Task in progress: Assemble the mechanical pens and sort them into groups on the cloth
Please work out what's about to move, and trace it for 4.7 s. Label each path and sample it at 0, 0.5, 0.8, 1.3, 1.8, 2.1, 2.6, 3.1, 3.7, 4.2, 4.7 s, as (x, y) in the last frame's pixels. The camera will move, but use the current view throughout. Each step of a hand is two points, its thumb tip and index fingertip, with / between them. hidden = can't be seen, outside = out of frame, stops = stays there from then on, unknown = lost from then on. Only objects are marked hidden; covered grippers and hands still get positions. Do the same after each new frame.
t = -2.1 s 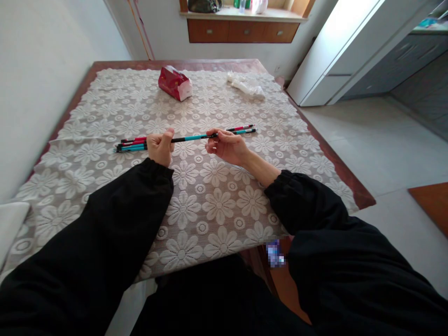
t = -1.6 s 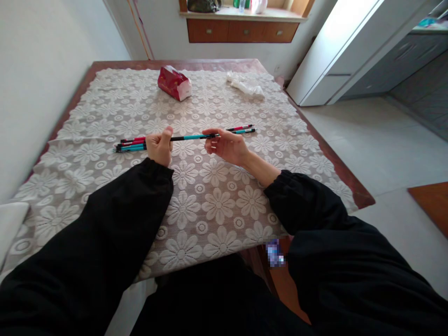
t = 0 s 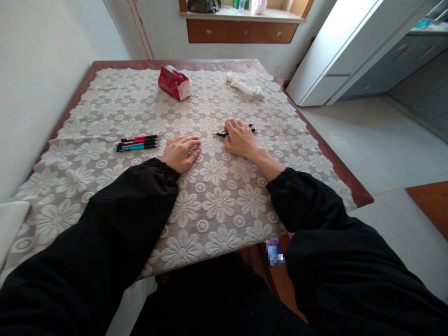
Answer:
bunch of red and teal pens: (251, 128) (230, 132) (230, 132) (230, 133) (233, 131) (242, 122) (240, 120) (224, 134) stops
left hand: (198, 152)/(202, 145) (198, 152)/(201, 145) (199, 152)/(202, 145) (199, 152)/(201, 145) (198, 152)/(201, 145) (198, 152)/(201, 145) (198, 152)/(201, 145) (198, 152)/(201, 145) (198, 152)/(201, 145) (198, 152)/(201, 145) (188, 149)/(192, 148)
right hand: (227, 137)/(222, 132) (234, 135)/(227, 132) (235, 137)/(227, 121) (235, 136)/(228, 131) (231, 134)/(229, 130) (230, 118)/(232, 125) (230, 119)/(230, 120) (230, 140)/(218, 127) (225, 141)/(217, 130) (228, 140)/(222, 135) (228, 138)/(221, 134)

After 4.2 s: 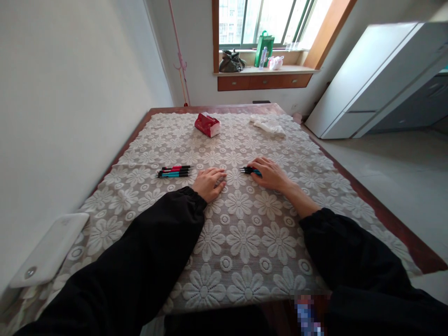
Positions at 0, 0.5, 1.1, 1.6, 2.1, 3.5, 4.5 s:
teal and black mechanical pen: (174, 175) (174, 175) (186, 177) (199, 179) (233, 178) (229, 184) (231, 185)
left hand: (224, 183)/(227, 177) (216, 179)/(219, 178) (184, 179)/(186, 176) (205, 167)/(206, 163) (228, 182)/(221, 180) (227, 185)/(224, 185) (229, 186)/(226, 184)
right hand: (253, 174)/(247, 168) (253, 171)/(245, 167) (254, 172)/(247, 166) (248, 170)/(245, 161) (239, 180)/(235, 181) (231, 187)/(233, 187) (231, 188)/(232, 186)

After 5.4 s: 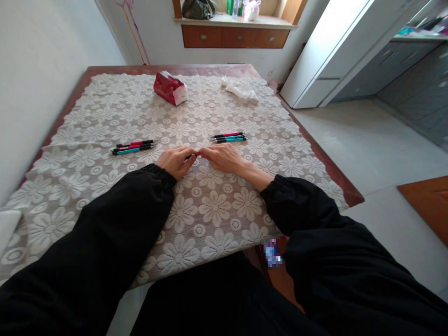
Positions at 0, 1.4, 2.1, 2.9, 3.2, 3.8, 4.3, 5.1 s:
teal and black mechanical pen: (200, 154) (212, 151) (212, 154) (213, 153) (215, 152) hidden hidden hidden
left hand: (195, 157)/(199, 154) (186, 158)/(203, 151) (191, 159)/(199, 157) stops
right hand: (204, 155)/(202, 156) (213, 151)/(209, 152) (209, 154)/(206, 155) (209, 155)/(206, 155) (210, 153)/(209, 153) (206, 160)/(203, 161) (211, 156)/(207, 158) (203, 161)/(202, 161)

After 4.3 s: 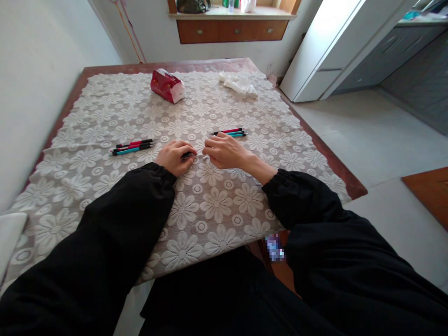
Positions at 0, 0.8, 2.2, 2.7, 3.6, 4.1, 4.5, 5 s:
left hand: (194, 158)/(197, 155) (192, 158)/(194, 156) (178, 157)/(190, 151) (186, 158)/(191, 157) (187, 156)/(190, 156) (187, 155)/(190, 156) (191, 155)/(192, 156) (186, 153)/(189, 151)

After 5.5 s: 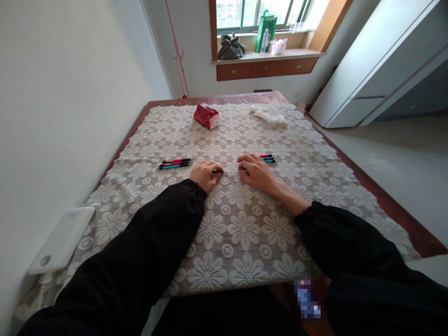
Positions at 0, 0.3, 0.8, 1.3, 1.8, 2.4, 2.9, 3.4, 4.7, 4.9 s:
left hand: (220, 174)/(223, 173) (219, 173)/(221, 172) (218, 173)/(220, 172) (226, 176)/(229, 173) (225, 175)/(229, 173) (221, 175)/(225, 173) (220, 175)/(224, 174) (221, 176)/(226, 174) (213, 181)/(236, 173) (214, 181)/(237, 172)
right hand: (241, 170)/(239, 173) (242, 169)/(240, 171) (242, 169)/(239, 171) (235, 173)/(234, 176) (234, 177)/(233, 173) (235, 181)/(236, 182) (239, 170)/(238, 172) (236, 173)/(236, 174) (235, 173)/(233, 163) (235, 173)/(233, 165)

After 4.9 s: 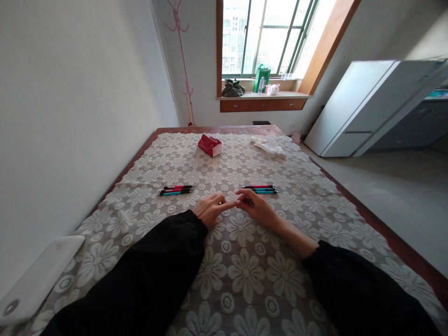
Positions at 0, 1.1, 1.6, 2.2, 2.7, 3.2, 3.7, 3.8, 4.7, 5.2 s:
teal and black mechanical pen: hidden hidden (246, 196) (245, 198) (245, 199) (241, 202) (239, 208) (241, 205) (244, 208) (246, 204)
left hand: (214, 210)/(239, 202) (217, 213)/(239, 207) (211, 209)/(234, 200) (212, 209)/(235, 201) (212, 208)/(234, 201) (212, 206)/(231, 198) (215, 207)/(229, 202) (214, 206)/(227, 202) (222, 204)/(224, 205) (215, 207)/(235, 202)
right hand: (237, 204)/(235, 195) (236, 212)/(233, 199) (246, 198)/(243, 198) (244, 200)/(241, 200) (245, 200)/(241, 199) (243, 203)/(238, 203) (241, 209)/(235, 209) (242, 207)/(236, 206) (239, 205)/(237, 206) (236, 203)/(237, 202)

